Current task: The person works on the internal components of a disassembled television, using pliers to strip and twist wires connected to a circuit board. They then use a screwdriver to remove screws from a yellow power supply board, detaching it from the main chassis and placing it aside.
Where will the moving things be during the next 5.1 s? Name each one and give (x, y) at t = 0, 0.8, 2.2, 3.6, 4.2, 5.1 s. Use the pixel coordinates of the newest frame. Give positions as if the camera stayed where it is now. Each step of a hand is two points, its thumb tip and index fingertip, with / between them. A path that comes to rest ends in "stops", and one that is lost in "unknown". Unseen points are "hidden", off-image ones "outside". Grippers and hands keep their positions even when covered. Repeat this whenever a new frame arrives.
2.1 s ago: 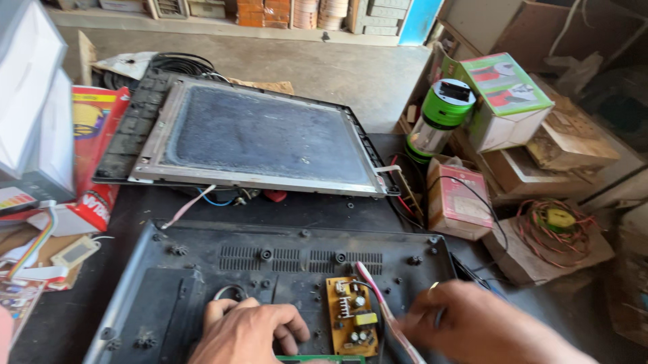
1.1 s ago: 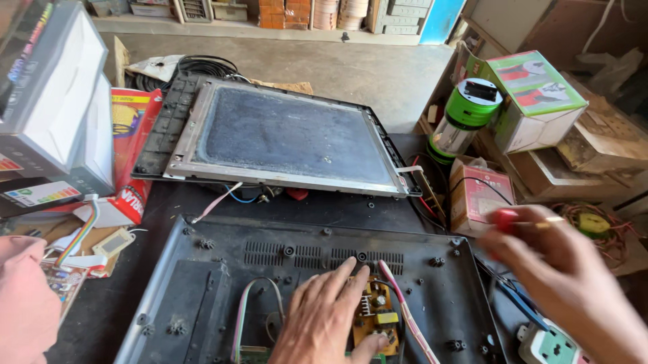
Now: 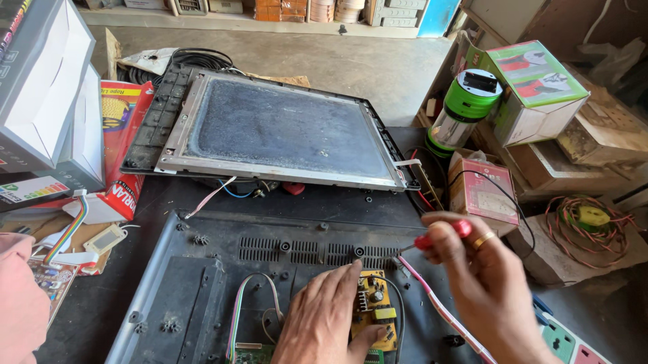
red-handled screwdriver: (430, 239) (449, 248) (380, 285) (459, 312) (420, 246) (419, 257)
pink and white toothbrush: (446, 311) (446, 311) (446, 311) (451, 336) (419, 316) (419, 316)
black cable with white connector: (398, 293) (398, 293) hidden (408, 348) (446, 333) (446, 333)
left hand: (379, 333)/(349, 257) (362, 341)/(344, 262) (351, 338)/(348, 255) (376, 349)/(354, 260) outside/(367, 271) outside
right hand: (438, 234)/(427, 222) (454, 232)/(455, 212) (376, 292)/(371, 268) (422, 329)/(450, 355) (423, 240)/(425, 223) (413, 251)/(419, 227)

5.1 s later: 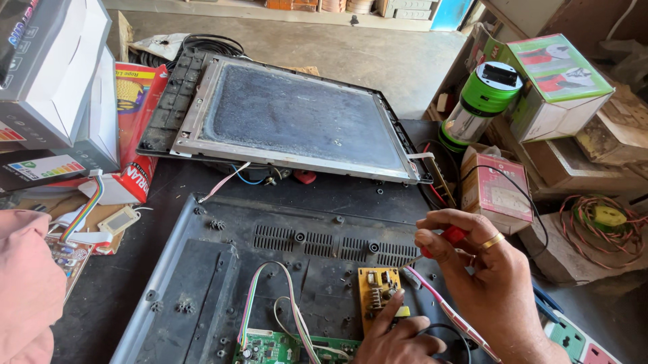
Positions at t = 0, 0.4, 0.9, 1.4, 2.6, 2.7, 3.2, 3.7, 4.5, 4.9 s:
red-handled screwdriver: (430, 250) (429, 248) (430, 246) (420, 246) (420, 243) stops
left hand: outside (443, 363)/outside (441, 363)/(433, 363) (438, 360)/(437, 359) (438, 358)/(434, 362) (437, 360)/(434, 361) (435, 361)/(439, 362) (443, 341)/(437, 329) (391, 342)/(366, 249) (395, 343)/(369, 244)
right hand: (425, 244)/(431, 220) (418, 245)/(429, 214) (420, 244)/(432, 212) (412, 245)/(421, 202) (433, 238)/(432, 209) (433, 236)/(432, 207) (429, 237)/(429, 209) (437, 237)/(429, 211) (431, 242)/(423, 211) (440, 239)/(427, 209)

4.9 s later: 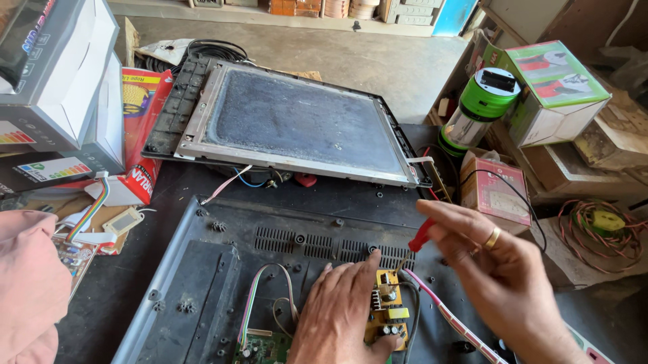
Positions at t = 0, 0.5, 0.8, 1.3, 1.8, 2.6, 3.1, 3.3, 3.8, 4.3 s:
yellow power supply board with green underside: (388, 308) (388, 308) (388, 308) (388, 308) (388, 308) (347, 295) (333, 256) (318, 274) (335, 282) (336, 284)
red-handled screwdriver: (416, 244) (508, 217) (480, 237) (442, 264) (413, 285) (444, 286) (473, 281) (456, 260) (461, 263) hidden
white insulating sheet: hidden hidden hidden hidden hidden hidden (351, 250) (318, 274) (334, 282) (336, 285)
black cable with white connector: (417, 295) (417, 295) (415, 299) (411, 308) (411, 308) (404, 297) (424, 285) stops
left hand: (394, 345)/(370, 246) (396, 342)/(368, 244) (390, 344)/(368, 242) (395, 346)/(368, 243) (391, 344)/(369, 242) (353, 331)/(333, 224) (326, 267)/(325, 207) (323, 227)/(346, 224) (317, 233)/(363, 241) (308, 227)/(365, 250)
right hand: (440, 242)/(427, 212) (484, 208)/(465, 195) (405, 279)/(407, 267) (403, 284)/(394, 266) (410, 283)/(394, 264) (413, 288)/(411, 293) (434, 270)/(435, 266) (455, 258)/(442, 244) (488, 234)/(454, 223) (416, 255)/(408, 226)

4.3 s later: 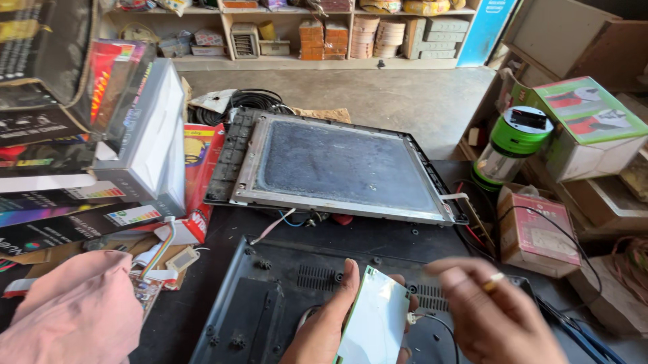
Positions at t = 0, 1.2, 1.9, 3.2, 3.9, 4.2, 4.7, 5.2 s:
yellow power supply board with green underside: (375, 318) (383, 333) (374, 313) (361, 315) (381, 333) (383, 339) (366, 321) (355, 316)
red-handled screwdriver: hidden (456, 320) (441, 347) (526, 286) (446, 339) (436, 340) (497, 302) (439, 291)
white insulating sheet: (376, 320) (384, 335) (378, 348) (499, 237) (495, 222) stops
left hand: (345, 264)/(399, 284) (381, 284)/(410, 301) (361, 267)/(394, 279) (341, 262)/(380, 270) (373, 286)/(382, 299) (379, 290)/(374, 305) (345, 264)/(383, 286) (332, 259)/(369, 271)
right hand: (449, 289)/(439, 260) (413, 318)/(421, 297) (386, 346)/(393, 326) (464, 275)/(502, 228) (410, 319)/(408, 301) (408, 330)/(412, 304) (509, 265)/(482, 244) (483, 272)/(472, 276)

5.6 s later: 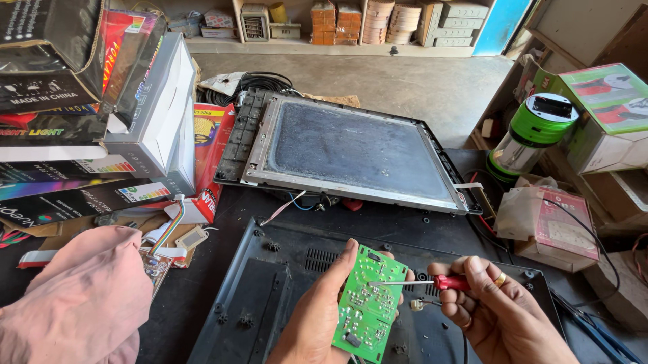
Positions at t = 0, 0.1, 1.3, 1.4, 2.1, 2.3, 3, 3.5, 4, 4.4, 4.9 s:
yellow power supply board with green underside: (370, 303) (369, 304) (369, 302) (371, 302) (371, 300) (373, 301) (380, 300) (378, 306) (374, 308) (342, 291) (355, 293)
red-handled screwdriver: (437, 282) (433, 284) (434, 289) (431, 297) (466, 303) (455, 305) hidden hidden (459, 339) (414, 363) (414, 363)
pink and white toothbrush: (512, 329) (512, 329) (512, 329) (512, 329) (512, 329) (512, 329) (512, 329) (512, 329) (512, 329) (497, 318) (422, 325)
left hand: (347, 245)/(386, 258) (347, 245)/(387, 257) (349, 241)/(386, 257) (350, 243)/(390, 257) (350, 241)/(393, 263) (352, 244)/(391, 263) (356, 249)/(397, 269) (358, 248)/(404, 273) (351, 249)/(397, 273) (316, 240)/(351, 245) (330, 240)/(363, 246)
right hand: (481, 270)/(463, 269) (478, 273)/(460, 272) (465, 282)/(458, 279) (459, 281)/(454, 277) (475, 268)/(467, 258) (421, 307)/(424, 294) outside/(372, 332) (392, 357)/(387, 318) (416, 324)/(430, 316) (447, 319)/(474, 314) (451, 325)/(439, 305)

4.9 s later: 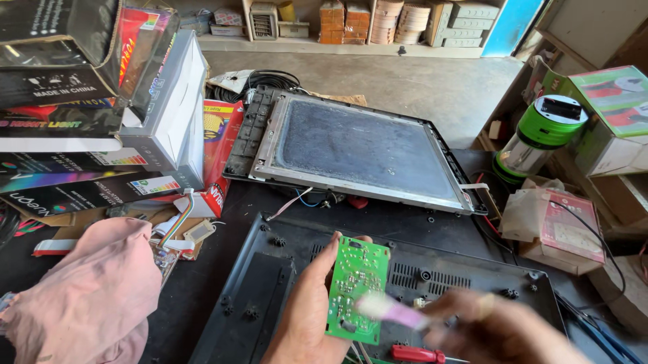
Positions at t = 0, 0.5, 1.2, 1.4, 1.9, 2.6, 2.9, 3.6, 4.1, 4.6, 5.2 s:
yellow power supply board with green underside: (357, 290) (371, 301) (361, 302) (363, 301) (350, 294) (371, 295) (386, 297) (378, 291) (377, 296) (381, 299) (390, 299)
pink and white toothbrush: (423, 323) (405, 341) (407, 340) (400, 345) (411, 342) (462, 282) (434, 284) (434, 295) (433, 302) hidden hidden
left hand: (333, 238)/(366, 244) (353, 253)/(382, 260) (346, 256)/(372, 256) (349, 257)/(374, 257) (329, 238)/(359, 243) (367, 264)/(373, 246) (413, 305)/(400, 249) (383, 321)/(374, 270) (383, 316)/(377, 273) (383, 332)/(382, 272) (369, 331)/(382, 259)
right hand: (451, 323)/(440, 303) (422, 337)/(411, 324) (430, 325)/(429, 309) (426, 341)/(418, 329) (428, 337)/(425, 325) (462, 285)/(468, 275) (435, 289)/(416, 272) (432, 298)/(419, 267) (427, 296)/(414, 272) (434, 298)/(420, 274) (443, 296)/(425, 273)

